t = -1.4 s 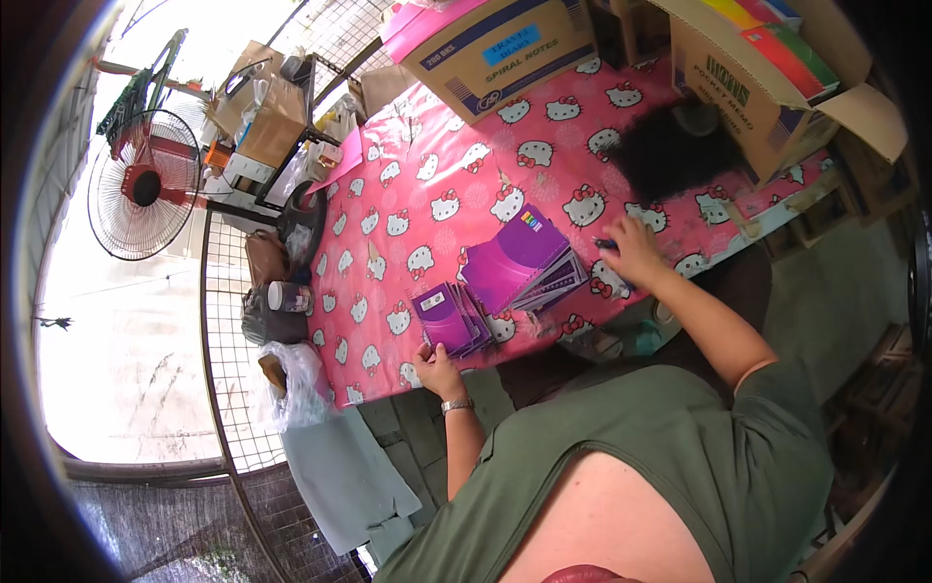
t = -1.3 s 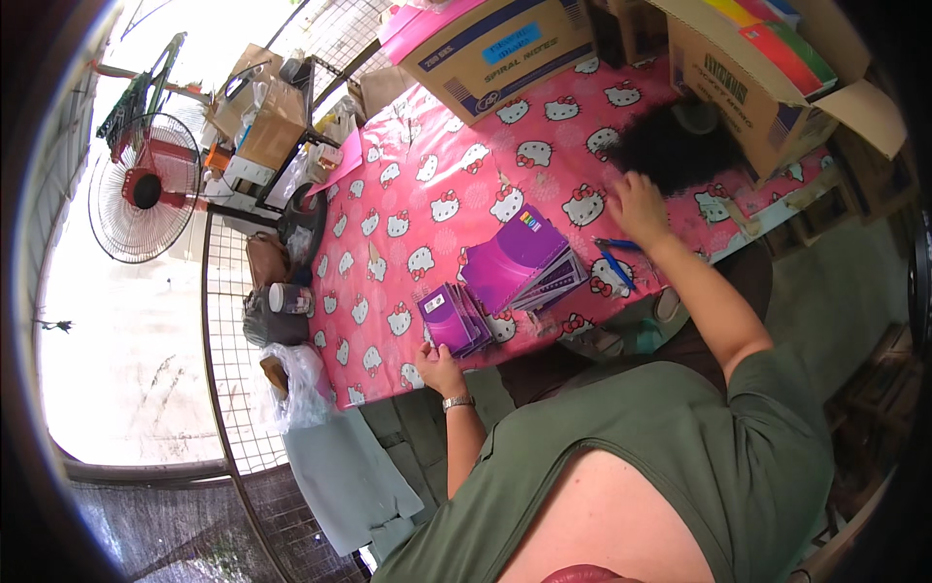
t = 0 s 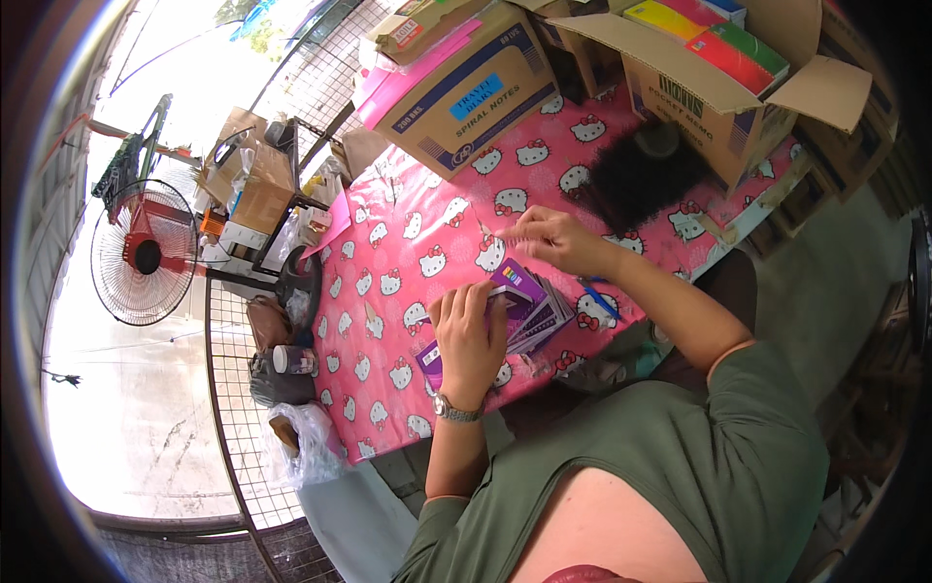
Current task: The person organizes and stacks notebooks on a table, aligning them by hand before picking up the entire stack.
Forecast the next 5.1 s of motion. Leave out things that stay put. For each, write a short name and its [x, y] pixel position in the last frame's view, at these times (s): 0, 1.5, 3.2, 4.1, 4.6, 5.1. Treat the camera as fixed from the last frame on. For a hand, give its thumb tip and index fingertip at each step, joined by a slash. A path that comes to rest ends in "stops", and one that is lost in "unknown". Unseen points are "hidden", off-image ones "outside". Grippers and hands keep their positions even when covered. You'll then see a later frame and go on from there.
dark green rubber block: [658, 138] [587, 135] [470, 277] [511, 202] [591, 158] [653, 129]
black spiral coil: [521, 240] [537, 280] [518, 289] [473, 274] [465, 291] [478, 261]
left hand: [496, 299]/[490, 284] [498, 302]/[470, 296] [475, 307]/[460, 294] [478, 284]/[469, 277] [468, 300]/[461, 293] [459, 309]/[452, 308]
right hand: [522, 249]/[504, 240] [579, 153]/[575, 128] [481, 273]/[465, 278] [493, 252]/[491, 241] [473, 282]/[469, 277] [566, 207]/[564, 191]

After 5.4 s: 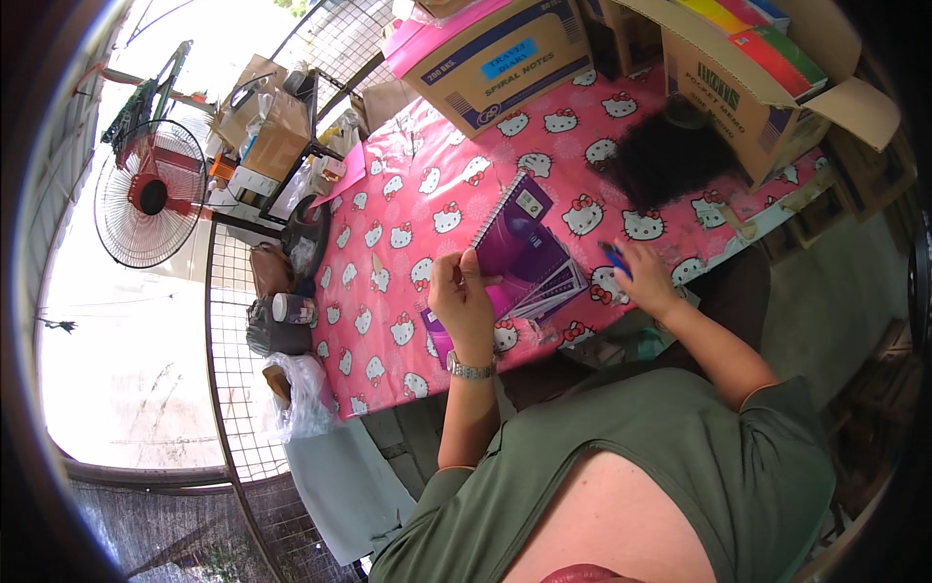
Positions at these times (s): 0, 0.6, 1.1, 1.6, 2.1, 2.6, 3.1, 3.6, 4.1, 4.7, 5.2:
blue-handled pliers: [616, 259] [511, 283] [612, 230] [631, 270] stops
dark green rubber block: [686, 112] [686, 112] [686, 112] [686, 112] [686, 112] [686, 112] [686, 112] [686, 112] [684, 108] [552, 234] [539, 232]
purple notebook: [508, 233] [510, 234] [405, 325] [445, 327] stops
black spiral coil: [497, 213] [496, 218] [396, 308] hidden hidden hidden hidden hidden hidden hidden hidden
black spiral coil: hidden hidden hidden hidden hidden [567, 193] [550, 252] [555, 259] [560, 265] [573, 260] [560, 254]
left hand: [471, 257]/[466, 261] [476, 265]/[468, 257] [368, 307]/[372, 298] [438, 273]/[432, 257] [512, 277]/[514, 259] [512, 269]/[509, 255] [514, 272]/[511, 254] [523, 275]/[518, 251] [525, 277]/[519, 262] [518, 273]/[495, 261] [523, 270]/[499, 253]
right hand: [617, 273]/[620, 241] [532, 311]/[510, 262] [606, 253]/[606, 222] [612, 195]/[614, 189] [617, 157]/[610, 148] [567, 207]/[545, 200] [541, 260]/[529, 254] [536, 266]/[525, 238] [657, 110]/[679, 101] [541, 245]/[514, 244] [529, 236]/[507, 242]

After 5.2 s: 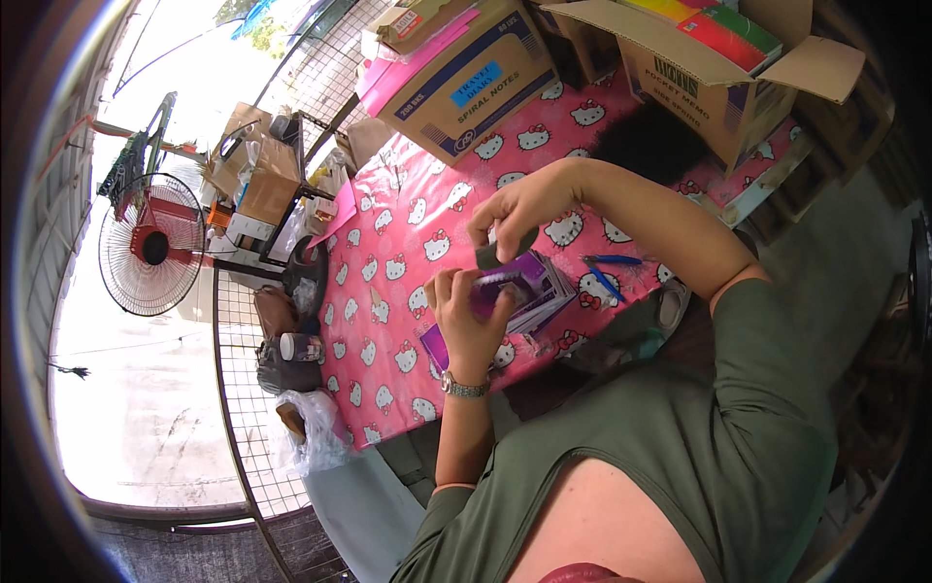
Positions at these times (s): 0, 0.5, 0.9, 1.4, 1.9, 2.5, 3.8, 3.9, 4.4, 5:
dark green rubber block: [501, 251] [496, 239] [488, 242] [494, 257] [482, 236] [479, 234] [472, 264] [464, 268] [456, 272] [652, 128]
purple notebook: [499, 294] [500, 290] [498, 291] [491, 304] [490, 314] [489, 312] [497, 299] [499, 300] [495, 300] [491, 268]
black spiral coil: [536, 268] [534, 261] [524, 265] [495, 286] [479, 302] [478, 300] [517, 276] [508, 282] [498, 282] [476, 251]
left hand: [506, 288]/[480, 275] [493, 284]/[474, 278] [492, 284]/[472, 278] [484, 299]/[466, 293] [486, 307]/[473, 297] [485, 302]/[473, 296] [486, 294]/[466, 285] [488, 295]/[468, 286] [475, 293]/[453, 279] [456, 275]/[459, 282]
right hand: [499, 255]/[483, 263] [491, 234]/[469, 249] [472, 232]/[457, 252] [499, 272]/[481, 257] [496, 309]/[495, 291] [490, 301]/[489, 294] [484, 276]/[470, 274] [482, 278]/[463, 281] [469, 279]/[467, 282] [610, 268]/[608, 238]

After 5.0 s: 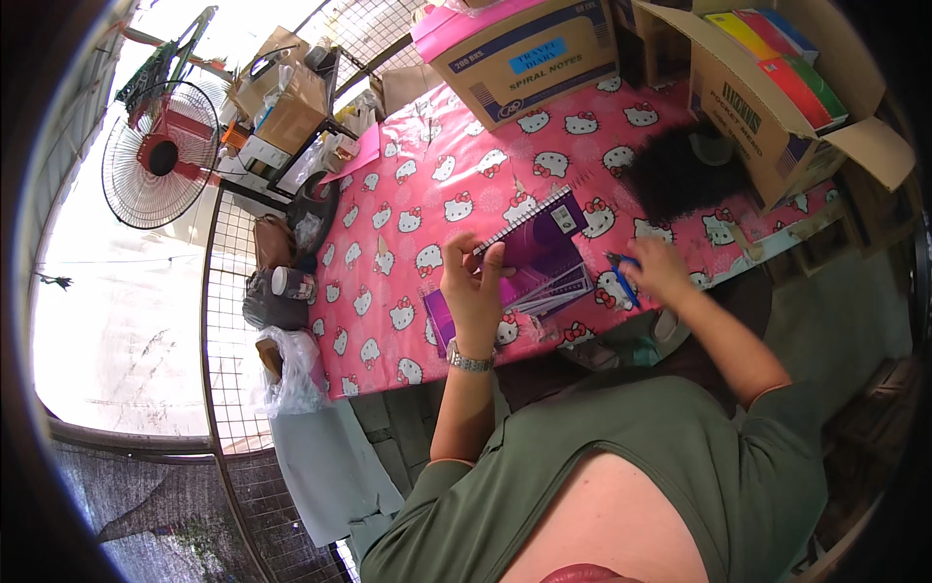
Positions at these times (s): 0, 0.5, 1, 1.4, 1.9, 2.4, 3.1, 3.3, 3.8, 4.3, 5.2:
blue-handled pliers: [623, 273] [575, 277] [538, 288] [531, 298] [614, 249] [633, 267] stops
dark green rubber block: [711, 146] [711, 146] [711, 146] [711, 146] [711, 146] [711, 146] [711, 146] [711, 146] [711, 146] [706, 137] [556, 232]
purple notebook: [533, 240] [525, 233] [516, 231] [521, 236] [445, 318] [450, 304] stops
black spiral coil: [521, 220] [512, 216] [503, 215] [506, 220] [422, 322] [428, 321] hidden hidden hidden hidden hidden
black spiral coil: hidden hidden hidden hidden hidden hidden [567, 206] [570, 218] [565, 219] [577, 259] [576, 252]
left hand: [487, 239]/[487, 247] [486, 248]/[483, 250] [477, 254]/[474, 251] [477, 264]/[472, 255] [431, 335]/[424, 333] [547, 289]/[544, 268] [523, 241]/[516, 231] [525, 239]/[515, 231] [536, 239]/[532, 217] [536, 254]/[528, 236] [534, 263]/[517, 242]
right hand: [630, 269]/[635, 239] [578, 301]/[570, 247] [558, 304]/[547, 249] [530, 310]/[516, 263] [614, 262]/[617, 242] [639, 191]/[639, 185] [576, 215]/[566, 203] [575, 222]/[566, 212] [576, 233]/[565, 215] [672, 126]/[685, 122] [566, 252]/[534, 239]

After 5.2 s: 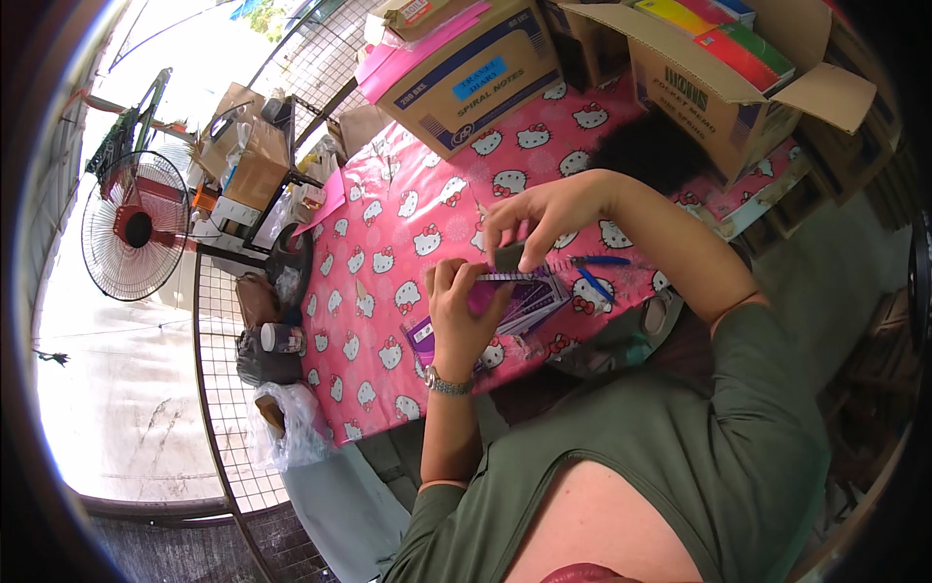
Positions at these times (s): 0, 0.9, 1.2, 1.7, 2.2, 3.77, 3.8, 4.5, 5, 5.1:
dark green rubber block: [513, 258] [478, 248] [472, 255] [660, 135] [653, 139] stops
purple notebook: [502, 296] [501, 288] [497, 285] [505, 273] [495, 259] [423, 348] stops
black spiral coil: [542, 271] [522, 271] [500, 270] [491, 249] [485, 243] hidden hidden hidden hidden hidden
black spiral coil: hidden hidden hidden hidden hidden hidden hidden [535, 243] [531, 268] [527, 269]
left hand: [504, 288]/[483, 271] [469, 289]/[455, 274] [469, 285]/[456, 274] [461, 278]/[453, 274] [452, 278]/[448, 277] [438, 313]/[427, 300] [444, 306]/[433, 294] [487, 293]/[479, 274] [502, 288]/[486, 276] [508, 287]/[497, 270]
right hand: [529, 275]/[498, 267] [491, 266]/[470, 265] [481, 265]/[458, 265] [627, 148]/[635, 116] [593, 288]/[593, 252] [600, 207]/[604, 198] [603, 205]/[607, 198] [533, 255]/[517, 247] [532, 280]/[517, 268] [530, 282]/[515, 257]

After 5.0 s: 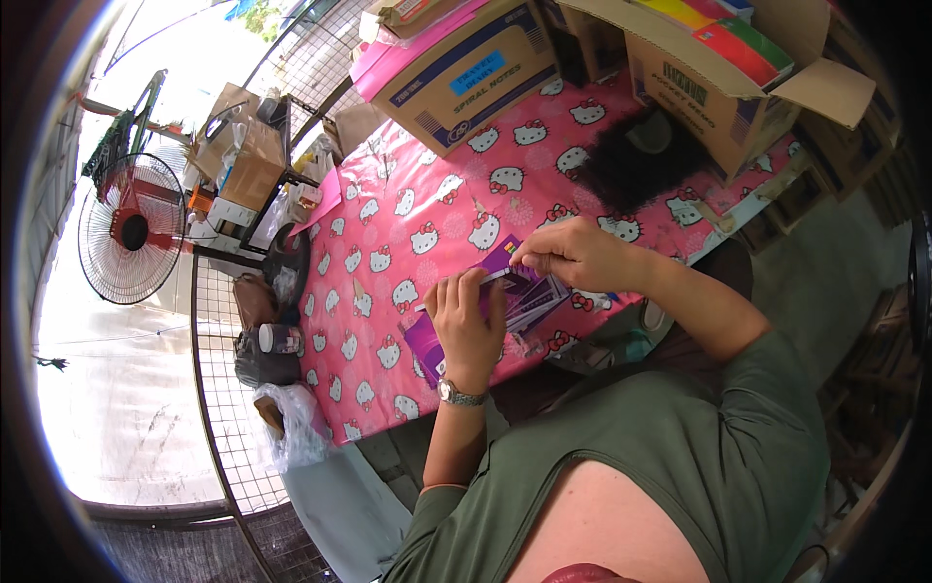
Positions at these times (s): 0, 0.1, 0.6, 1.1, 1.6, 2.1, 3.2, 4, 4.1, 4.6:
blue-handled pliers: [597, 273] [597, 273] [597, 273] [597, 273] [597, 273] [597, 273] [597, 273] [597, 273] [592, 272] [540, 254]
dark green rubber block: [650, 133] [650, 133] [650, 133] [503, 213] [509, 254] [490, 254] [475, 262] [663, 129] stops
purple notebook: [492, 291] [499, 288] [494, 297] [486, 304] [497, 297] [489, 293] [502, 299] [491, 251] [496, 254] [497, 258]
black spiral coil: [529, 264] [524, 265] [537, 280] [522, 289] [551, 267] [522, 266] [516, 274] [472, 233] [481, 235] [483, 241]
left hand: [499, 284]/[483, 272] [505, 283]/[494, 266] [507, 294]/[503, 279] [491, 299]/[479, 282] [500, 285]/[478, 273] [464, 297]/[450, 290] [476, 290]/[450, 275] [460, 278]/[453, 280] stops
right hand: [529, 276]/[515, 263] [527, 278]/[513, 253] [574, 141]/[576, 121] [518, 233]/[491, 218] [522, 252]/[479, 259] [500, 254]/[468, 257] [485, 267]/[469, 268] [621, 181]/[623, 144] [589, 274]/[586, 240] [559, 277]/[559, 220]

